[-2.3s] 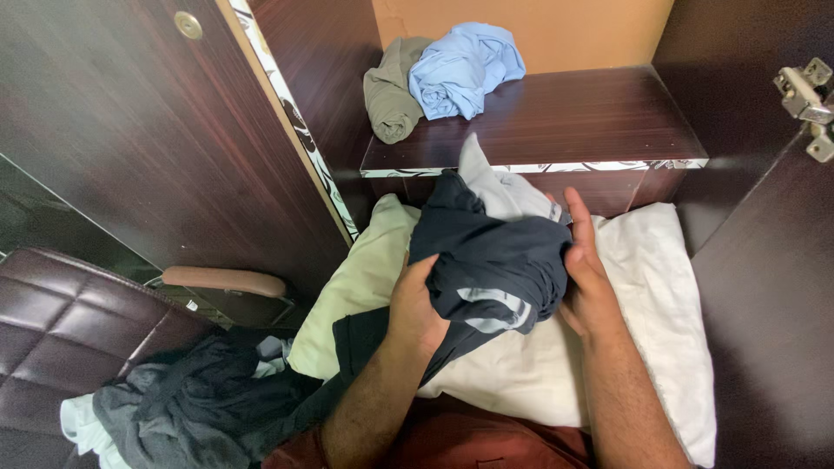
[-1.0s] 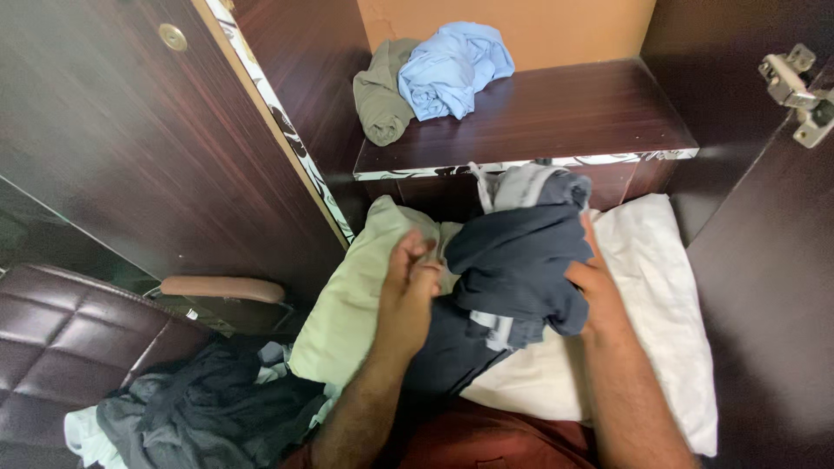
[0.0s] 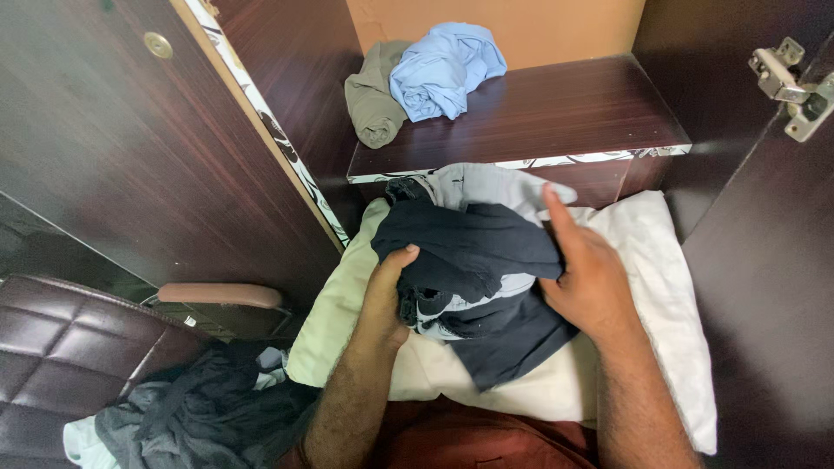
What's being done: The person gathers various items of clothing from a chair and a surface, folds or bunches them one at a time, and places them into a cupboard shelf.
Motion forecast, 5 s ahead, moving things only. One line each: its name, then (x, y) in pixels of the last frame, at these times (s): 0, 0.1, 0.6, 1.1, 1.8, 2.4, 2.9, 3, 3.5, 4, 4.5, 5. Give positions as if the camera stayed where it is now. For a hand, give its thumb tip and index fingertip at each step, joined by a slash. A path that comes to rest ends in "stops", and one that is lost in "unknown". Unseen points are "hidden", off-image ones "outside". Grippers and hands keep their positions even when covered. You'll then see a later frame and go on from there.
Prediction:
dark navy shirt with light grey panels: (472, 267) (477, 260) (472, 250) (502, 268) (495, 268) (494, 261) (505, 273) (505, 274) (497, 273) (505, 226) (527, 67) (511, 67)
left hand: (410, 249)/(427, 239) (404, 244)/(428, 237) (396, 242)/(437, 228) (419, 251)/(446, 246) (458, 270)/(437, 233) (413, 255)/(445, 250) (422, 239)/(441, 241) (451, 251)/(444, 239) (432, 241)/(442, 236) (426, 165)/(448, 163) (459, 41)/(467, 33) (471, 49)/(463, 41)
right hand: (544, 276)/(548, 182) (538, 249)/(589, 167) (542, 269)/(525, 257) (596, 283)/(541, 258) (520, 305)/(519, 233) (551, 238)/(522, 227) (541, 246)/(560, 216) (538, 248)/(564, 211) (534, 256)/(554, 217) (546, 194)/(575, 151) (556, 26)/(578, 10) (533, 30)/(559, 26)

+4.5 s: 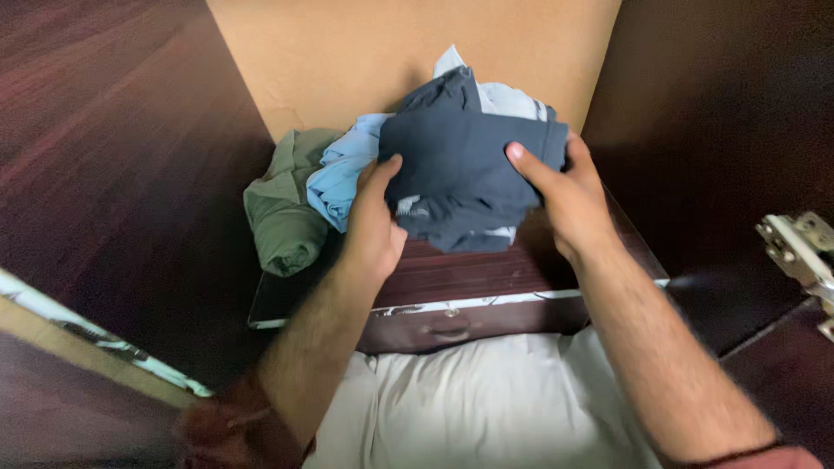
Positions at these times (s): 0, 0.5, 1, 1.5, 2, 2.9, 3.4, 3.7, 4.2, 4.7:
dark navy shirt with light grey panels: (469, 163) (448, 155) (452, 153) (452, 156) (457, 144) (451, 171) stops
left hand: (396, 160)/(403, 144) (408, 159)/(396, 142) (420, 181)/(380, 142) (423, 191)/(389, 149) (426, 202)/(385, 152) outside/(312, 451) outside outside outside outside
right hand: (516, 153)/(533, 126) (478, 135)/(501, 126) (483, 129)/(501, 113) (484, 133)/(494, 125) (506, 146)/(524, 143) outside/(340, 447) outside outside outside outside

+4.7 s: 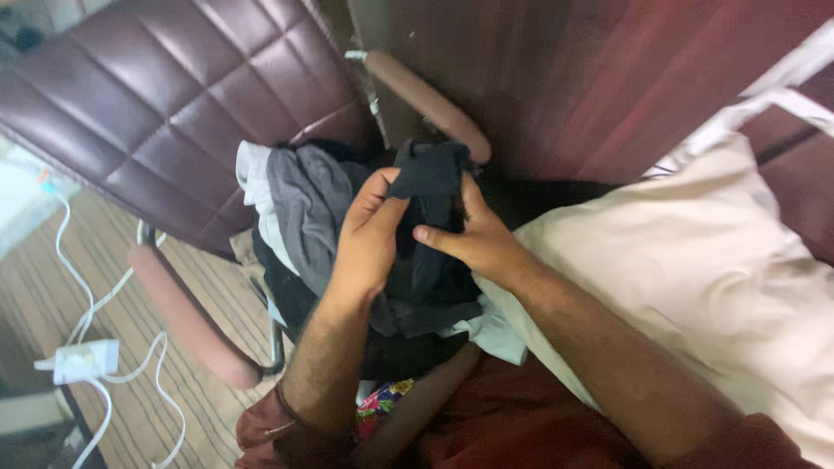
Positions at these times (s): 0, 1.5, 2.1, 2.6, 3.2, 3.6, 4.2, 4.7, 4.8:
black garment: (427, 195) (827, 297) outside outside outside outside outside outside outside
left hand: (405, 189)/(421, 179) outside outside outside outside outside outside outside outside
right hand: (420, 235)/(446, 167) outside outside outside outside outside outside outside outside

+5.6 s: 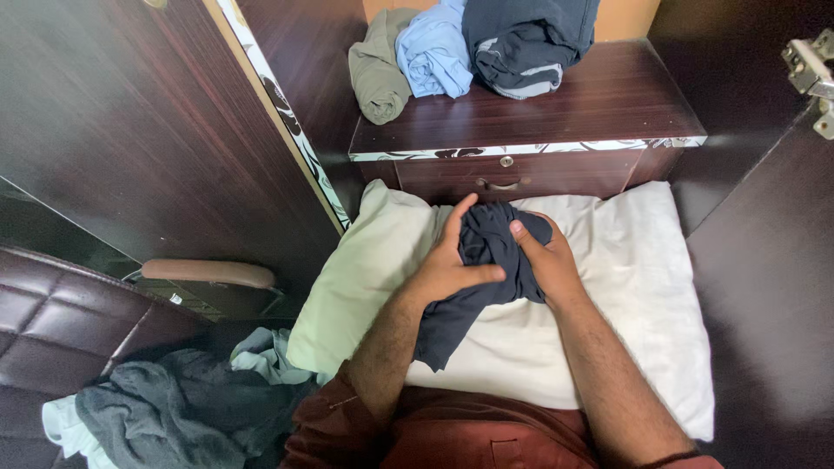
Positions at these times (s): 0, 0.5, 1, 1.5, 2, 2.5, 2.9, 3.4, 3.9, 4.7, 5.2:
black garment: (487, 258) (492, 255) (494, 226) (486, 244) (488, 228) (478, 217) (464, 201) (390, 129) (381, 142) (367, 148) (365, 149)
left hand: (500, 274)/(473, 199) (485, 214)/(483, 215) (509, 200)/(451, 157) (491, 207)/(469, 189) (486, 217)/(468, 184) (459, 190)/(461, 204) (450, 194)/(440, 187) (393, 153)/(359, 142) (389, 172)/(340, 149) (403, 189)/(360, 157) (398, 175)/(362, 136)
right hand: (517, 224)/(514, 217) (501, 247)/(522, 196) (509, 172)/(513, 156) (511, 192)/(479, 210) (479, 248)/(495, 180) (462, 266)/(509, 170) (457, 240)/(489, 163) (415, 142)/(400, 81) (403, 135)/(393, 73) (402, 136)/(386, 78) (401, 136)/(384, 79)

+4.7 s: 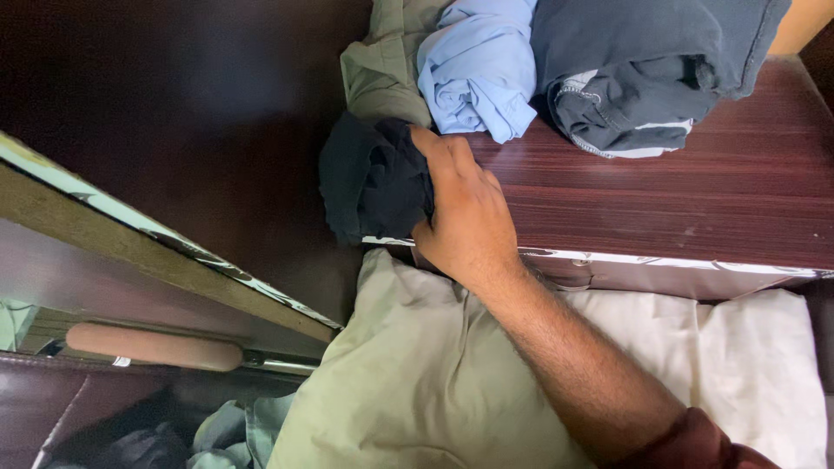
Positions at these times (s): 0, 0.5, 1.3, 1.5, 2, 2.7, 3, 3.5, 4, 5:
black garment: (375, 179) (371, 180) (375, 135) (379, 135) (416, 131) stops
grey pants with elastic waistband: (124, 451) (124, 451) (124, 451) (124, 451) (124, 451) (124, 451) (124, 451) (200, 456) (235, 433) (321, 324)
left hand: (427, 374)/(355, 303) (421, 353)/(362, 269) (378, 218)/(367, 166) (378, 239)/(360, 188) (372, 303)/(365, 253) outside/(192, 436) outside outside outside outside/(215, 444)
right hand: (430, 221)/(416, 131) (429, 221)/(411, 134) (413, 197)/(428, 104) (410, 224)/(429, 118) (400, 310)/(446, 225) outside/(190, 422) outside outside outside (330, 442)/(308, 407)

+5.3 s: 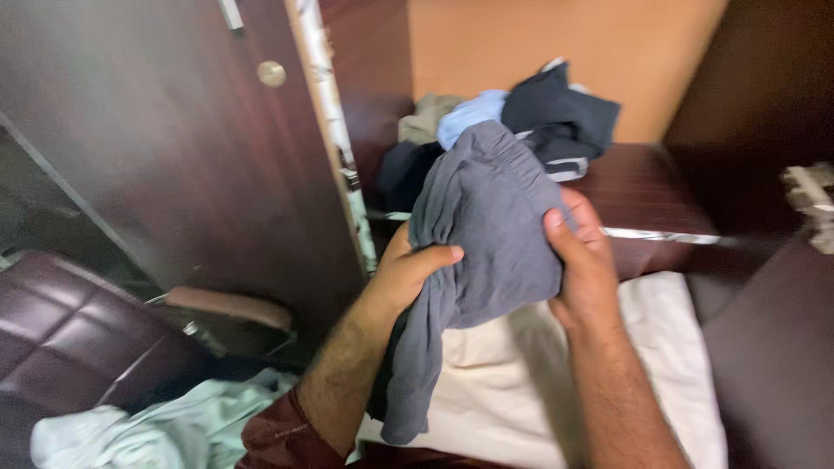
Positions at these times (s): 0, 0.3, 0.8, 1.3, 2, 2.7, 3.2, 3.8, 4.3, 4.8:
grey pants with elastic waistband: (485, 234) (580, 230) (510, 328) (518, 368) (523, 347) (519, 336) (500, 326) (514, 291) (521, 337) (517, 347)
left hand: (453, 254)/(459, 210) (557, 251)/(554, 210) (433, 285)/(474, 283) (514, 353)/(530, 342) (470, 357)/(481, 290) (512, 335)/(500, 302) (506, 326)/(490, 296) (506, 294)/(491, 252) (527, 319)/(515, 291) (533, 334)/(512, 303)
right hand: (551, 212)/(535, 191) (685, 220)/(698, 196) (577, 320)/(579, 294) (562, 350)/(553, 324) (549, 315)/(560, 280) (530, 321)/(544, 288) (540, 344)/(512, 296) (556, 323)/(568, 270) (535, 312)/(545, 273) (534, 319)/(546, 264)

